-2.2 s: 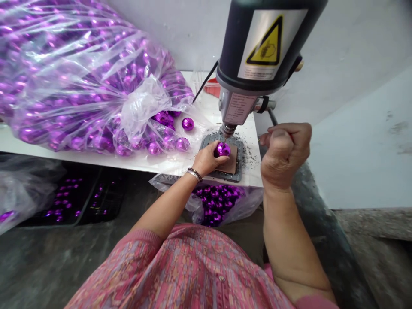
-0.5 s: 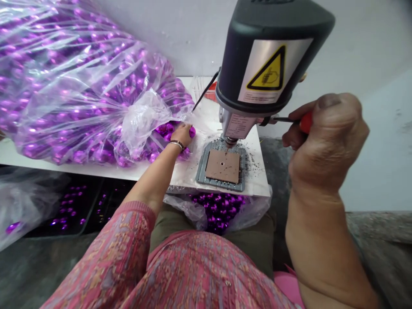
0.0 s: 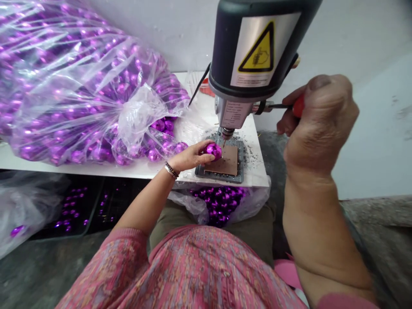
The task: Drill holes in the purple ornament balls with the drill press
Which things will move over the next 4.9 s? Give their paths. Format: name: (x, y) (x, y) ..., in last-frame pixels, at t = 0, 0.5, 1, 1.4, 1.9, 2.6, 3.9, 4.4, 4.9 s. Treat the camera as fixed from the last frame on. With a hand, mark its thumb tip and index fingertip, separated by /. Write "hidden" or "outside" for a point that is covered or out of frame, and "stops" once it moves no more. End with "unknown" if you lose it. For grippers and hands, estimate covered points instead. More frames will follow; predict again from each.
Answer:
drill press lever with red grip: (295, 106) (294, 107) (293, 110) (281, 126) (276, 132) (288, 116) (292, 110) stops
shiny purple ornament ball: (214, 152) (215, 152) (223, 152) (223, 153) (223, 153) (223, 152) hidden hidden hidden
shiny purple ornament ball: (181, 149) (181, 149) (181, 149) (181, 149) (181, 149) (181, 149) (190, 142) (213, 151) (222, 153)
left hand: (215, 156)/(218, 145) (218, 150)/(220, 147) (226, 159)/(223, 143) (226, 159)/(223, 144) (226, 160)/(223, 145) (226, 159)/(224, 145) (198, 150)/(192, 132) (217, 155)/(215, 147) (224, 160)/(222, 147)
right hand: (322, 74)/(298, 104) (315, 75)/(302, 103) (312, 81)/(300, 106) (286, 124)/(276, 132) (279, 137)/(267, 134) (308, 103)/(277, 120) (327, 78)/(296, 108) (323, 79)/(298, 109) (319, 83)/(296, 108)

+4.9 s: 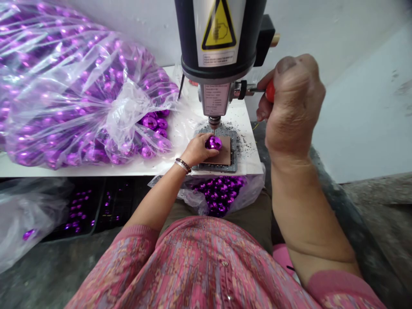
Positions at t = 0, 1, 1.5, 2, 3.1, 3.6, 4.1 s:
drill press lever with red grip: (268, 91) (257, 114) (249, 122) (267, 87) (264, 97) (264, 102) (264, 103)
shiny purple ornament ball: (214, 144) (215, 144) (215, 144) (212, 152) hidden hidden hidden
large clear bag of purple balls: (77, 93) (77, 93) (77, 93) (77, 93) (37, 83) (41, 83) (43, 89)
left hand: (217, 151)/(214, 139) (218, 152)/(217, 140) (218, 152)/(217, 143) (218, 161)/(216, 146) (116, 141)/(125, 143) (108, 140)/(110, 145) (123, 158)/(124, 153)
right hand: (288, 56)/(272, 86) (260, 114)/(252, 121) (235, 143)/(243, 122) (282, 43)/(268, 82) (278, 69)/(264, 95) (277, 78)/(263, 97) (282, 80)/(264, 100)

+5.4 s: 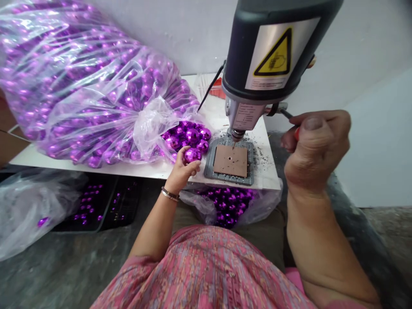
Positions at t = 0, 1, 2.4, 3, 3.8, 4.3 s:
drill press lever with red grip: (295, 125) (299, 120) (297, 121) (294, 127) (301, 116) (317, 86)
shiny purple ornament ball: (192, 156) (231, 152) (234, 154) (234, 154) (232, 154) (229, 165)
left hand: (201, 162)/(192, 146) (229, 160)/(225, 144) (234, 162)/(233, 144) (234, 163)/(233, 145) (235, 162)/(233, 146) (234, 174)/(236, 155)
right hand: (316, 118)/(291, 123) (313, 118)/(288, 122) (311, 119)/(292, 125) (298, 131)/(284, 135) (318, 103)/(294, 121) (347, 37)/(316, 78)

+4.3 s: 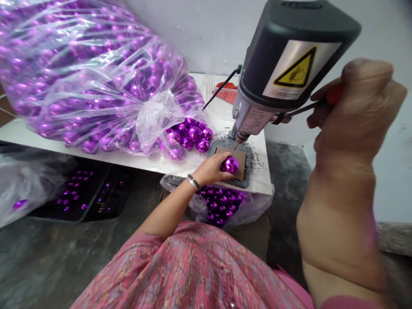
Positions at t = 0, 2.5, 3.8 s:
left hand: (231, 175)/(235, 157) (233, 164)/(232, 149) (233, 164)/(232, 150)

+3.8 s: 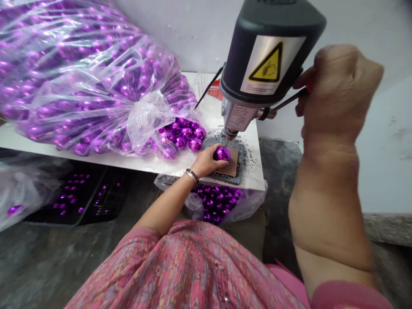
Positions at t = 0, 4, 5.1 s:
drill press lever with red grip: (304, 91) (306, 84) (268, 146)
shiny purple ornament ball: (195, 144) (224, 153) (223, 154)
right hand: (327, 52)/(308, 84) (341, 24)/(317, 56) (264, 151)/(262, 148)

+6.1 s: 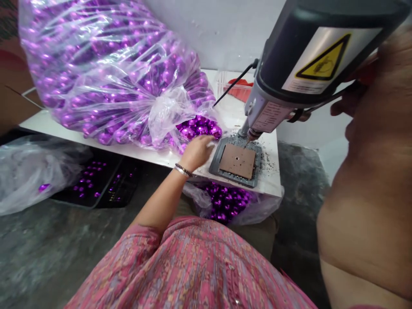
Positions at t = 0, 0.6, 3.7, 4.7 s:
drill press lever with red grip: (353, 88) (354, 86) (354, 85) (322, 138)
shiny purple ornament ball: hidden (197, 139) (240, 154) (239, 153)
left hand: (211, 145)/(216, 140) (197, 144)/(198, 132) (242, 162)/(241, 145) (242, 162)/(241, 151)
right hand: (393, 29)/(356, 68) (406, 29)/(360, 66) (406, 16)/(364, 53) (321, 137)/(312, 141)

